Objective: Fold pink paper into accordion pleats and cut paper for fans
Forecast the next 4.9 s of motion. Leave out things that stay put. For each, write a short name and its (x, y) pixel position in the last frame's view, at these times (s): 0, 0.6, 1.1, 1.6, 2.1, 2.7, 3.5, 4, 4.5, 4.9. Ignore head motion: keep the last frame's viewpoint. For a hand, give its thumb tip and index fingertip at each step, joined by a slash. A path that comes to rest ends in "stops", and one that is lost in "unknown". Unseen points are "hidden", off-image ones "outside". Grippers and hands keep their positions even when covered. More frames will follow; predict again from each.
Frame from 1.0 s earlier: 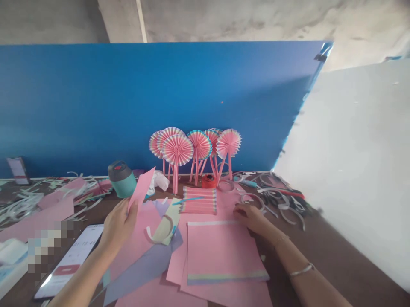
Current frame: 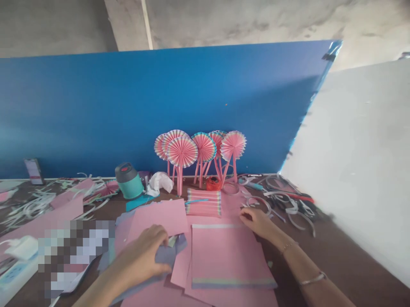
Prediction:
lavender paper sheet: (162, 260) (174, 249) (193, 210) (203, 238) (201, 213) (189, 205) (183, 199) stops
black-handled scissors: hidden hidden hidden hidden (268, 195) (242, 203) (222, 221) stops
right hand: (243, 217)/(240, 220) (244, 216)/(241, 219) (262, 205)/(256, 203) (274, 205)/(269, 201) (267, 191)/(269, 191) (238, 206)/(237, 205) (217, 230)/(217, 223) stops

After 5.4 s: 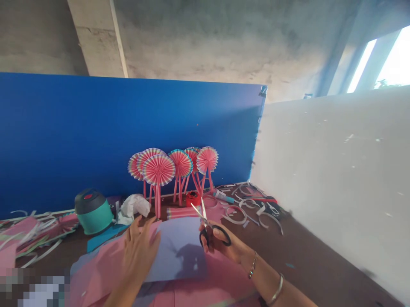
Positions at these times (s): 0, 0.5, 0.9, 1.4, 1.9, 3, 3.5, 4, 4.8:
lavender paper sheet: (176, 249) (184, 253) (184, 253) (184, 253) (184, 253) (184, 253) (184, 253) (184, 253) (189, 245)
black-handled scissors: (208, 224) (199, 264) (196, 265) (201, 247) (198, 258) (197, 258) (198, 251) (209, 226) (216, 224)
left hand: (159, 230)/(156, 218) (185, 246)/(181, 253) (184, 253)/(187, 260) (169, 234)/(167, 233) (182, 246)/(185, 250) (178, 246)/(182, 249) (161, 235)/(166, 241) (160, 230)/(160, 235) (177, 239)/(177, 233)
right hand: (216, 231)/(201, 233) (197, 280)/(189, 268) (206, 279)/(193, 273) (214, 254)/(200, 257) (205, 275)/(195, 267) (203, 274)/(195, 268) (205, 266)/(197, 261) (203, 234)/(206, 224) (213, 225)/(214, 212)

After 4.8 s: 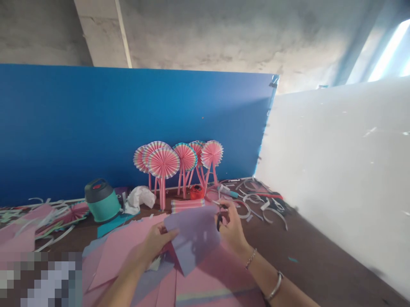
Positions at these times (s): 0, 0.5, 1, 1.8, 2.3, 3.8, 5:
lavender paper sheet: (193, 235) (169, 207) (168, 206) (169, 206) (169, 206) (169, 207) (177, 212)
black-handled scissors: (220, 217) (213, 221) (208, 223) stops
left hand: (181, 230)/(181, 224) (153, 210)/(155, 210) (153, 210)/(154, 209) (154, 211)/(155, 209) (154, 211)/(155, 210) (155, 212)/(156, 210) (161, 215)/(162, 212)
right hand: (217, 218)/(218, 205) (207, 223)/(207, 218) (203, 231)/(203, 227) (203, 229)/(204, 225) (203, 229)/(204, 225) (203, 230)/(205, 226) (202, 229)/(208, 229)

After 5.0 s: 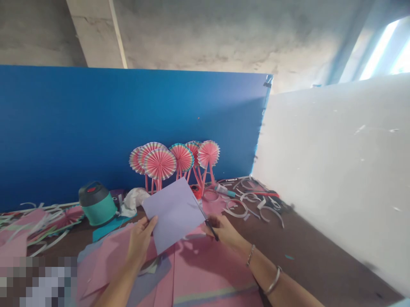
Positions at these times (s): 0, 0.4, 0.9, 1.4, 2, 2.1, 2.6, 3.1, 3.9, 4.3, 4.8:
lavender paper sheet: (174, 213) (174, 213) (174, 213) (174, 214) (180, 218) (180, 218) (180, 218) (181, 221) (184, 223) (184, 223) (187, 228)
black-handled scissors: (207, 221) (206, 220) (206, 219) (206, 220) (208, 218) (207, 218) (207, 217) (208, 217) (209, 215) stops
left hand: (158, 216)/(159, 213) (158, 216)/(159, 215) (158, 216)/(160, 214) (159, 217)/(160, 215) (164, 219)/(165, 216) (164, 218)/(166, 216) (164, 219)/(165, 215) (166, 220)/(167, 220) (168, 221)/(169, 218) (168, 222)/(170, 219) (171, 224)/(173, 220)
right hand: (199, 230)/(205, 229) (198, 229)/(203, 228) (198, 229)/(205, 229) (200, 230)/(204, 229) (208, 229)/(201, 217) (208, 229)/(202, 215) (208, 227)/(202, 215) (204, 225)/(202, 217) (204, 223)/(204, 213) (204, 224)/(205, 213) (207, 222)/(207, 208)

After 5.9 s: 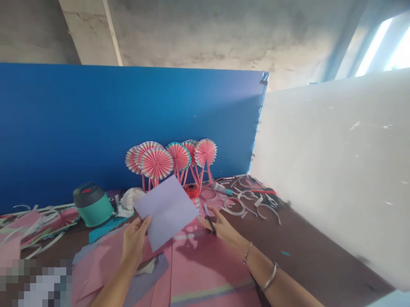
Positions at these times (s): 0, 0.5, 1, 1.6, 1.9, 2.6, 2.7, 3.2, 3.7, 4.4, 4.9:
black-handled scissors: (209, 220) (203, 226) (203, 224) stops
right hand: (200, 221)/(204, 207) (196, 233)/(197, 218) (196, 232)/(197, 220) (196, 231)/(198, 221) (196, 233)/(198, 227) (197, 232)/(198, 216) (198, 232)/(198, 216) (196, 232)/(198, 218) (196, 231)/(198, 217) (196, 230)/(199, 214) (197, 228)/(200, 212)

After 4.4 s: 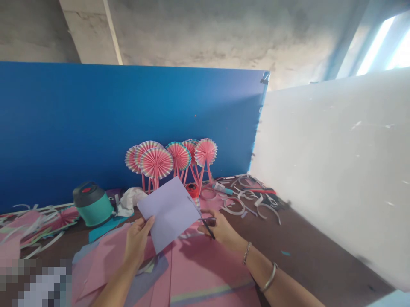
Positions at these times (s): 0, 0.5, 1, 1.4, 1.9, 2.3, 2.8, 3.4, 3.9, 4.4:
lavender paper sheet: (168, 212) (170, 214) (174, 216) (173, 216) (174, 216) (173, 216) (178, 220) (180, 223) stops
left hand: (156, 216)/(157, 214) (157, 217)/(158, 215) (160, 218)/(162, 217) (159, 218)/(160, 217) (159, 218)/(161, 216) (159, 217)/(160, 215) (163, 219)/(164, 216) (165, 221)/(168, 218) stops
right hand: (196, 230)/(199, 213) (197, 228)/(200, 212) (200, 229)/(200, 211) (198, 227)/(200, 211) (198, 226)/(201, 212) (199, 228)/(200, 213) (202, 226)/(203, 207) (202, 226)/(207, 200) stops

